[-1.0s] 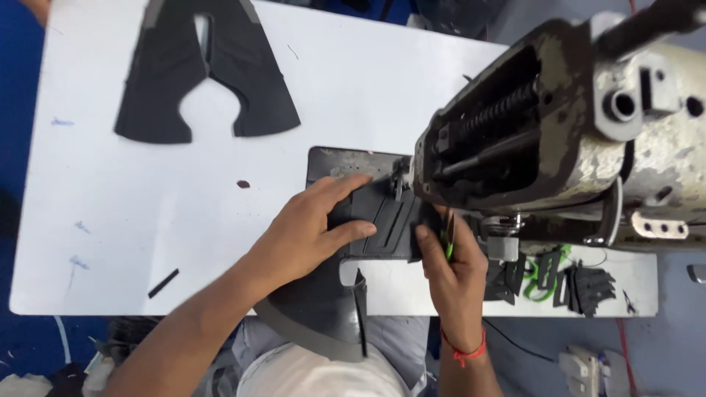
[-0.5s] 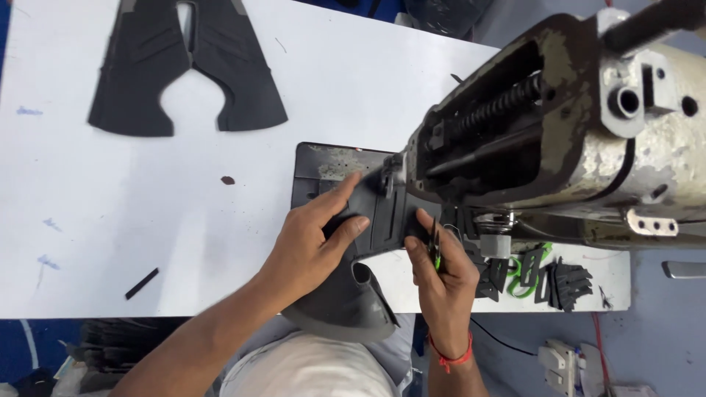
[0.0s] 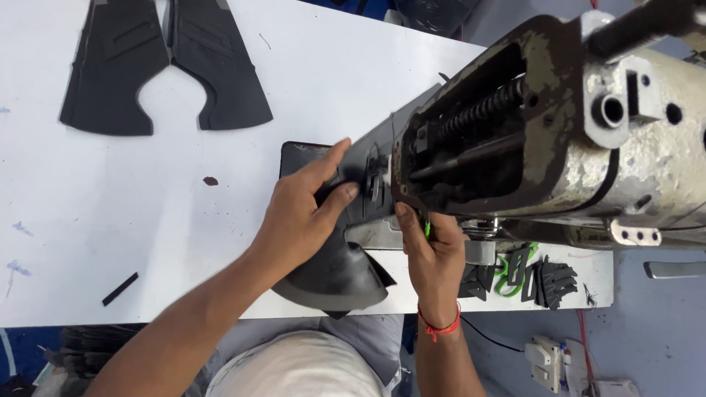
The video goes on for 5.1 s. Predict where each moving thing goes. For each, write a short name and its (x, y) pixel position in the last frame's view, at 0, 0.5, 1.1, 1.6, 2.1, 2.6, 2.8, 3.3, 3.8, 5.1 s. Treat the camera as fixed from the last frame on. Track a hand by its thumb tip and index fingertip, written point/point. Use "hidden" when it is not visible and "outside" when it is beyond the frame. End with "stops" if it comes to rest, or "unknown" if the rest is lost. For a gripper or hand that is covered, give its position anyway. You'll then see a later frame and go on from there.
black shoe upper with grey edge: (355, 210) (328, 215) (352, 184) (343, 211) (342, 204) (341, 194) (342, 190) (341, 199) (336, 188) (354, 95)
green thread snips: (427, 228) (439, 237) (453, 248) (405, 264) (430, 237) (435, 216) (437, 204) hidden hidden hidden
left hand: (356, 188)/(345, 141) (366, 150)/(384, 107) (365, 233)/(354, 207) (350, 205)/(347, 177) (349, 237)/(332, 162) (349, 212)/(336, 147) (348, 202)/(335, 137) (350, 180)/(343, 124) (353, 160)/(363, 116) (385, 120)/(357, 72)
right hand: (403, 209)/(400, 210) (438, 188)/(444, 179) (426, 241)/(439, 213) (375, 263)/(384, 249) (403, 229)/(409, 207) (407, 198)/(408, 196) (413, 188)/(411, 191) (415, 191)/(403, 178) (415, 178)/(408, 158) unknown

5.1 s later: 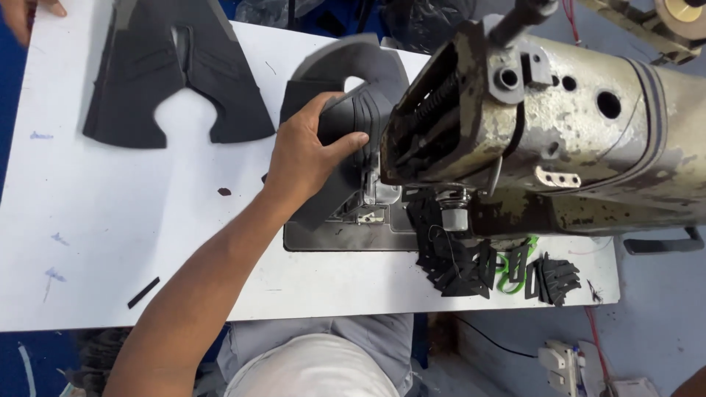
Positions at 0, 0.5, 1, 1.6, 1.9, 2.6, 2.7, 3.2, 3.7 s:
black shoe upper with grey edge: (344, 121) (316, 94) (178, 163) (177, 247) (163, 249) (205, 127) (205, 127) (205, 127) hidden
green thread snips: hidden hidden hidden (291, 277) (286, 267) (382, 273) stops
left hand: (368, 140)/(344, 102) (340, 129)/(325, 86) (225, 191)/(209, 160) (215, 263)/(189, 221) (204, 279)/(181, 232) (220, 284)/(197, 255) (222, 297)/(203, 270) (246, 298)/(231, 267) (260, 293)/(247, 269)

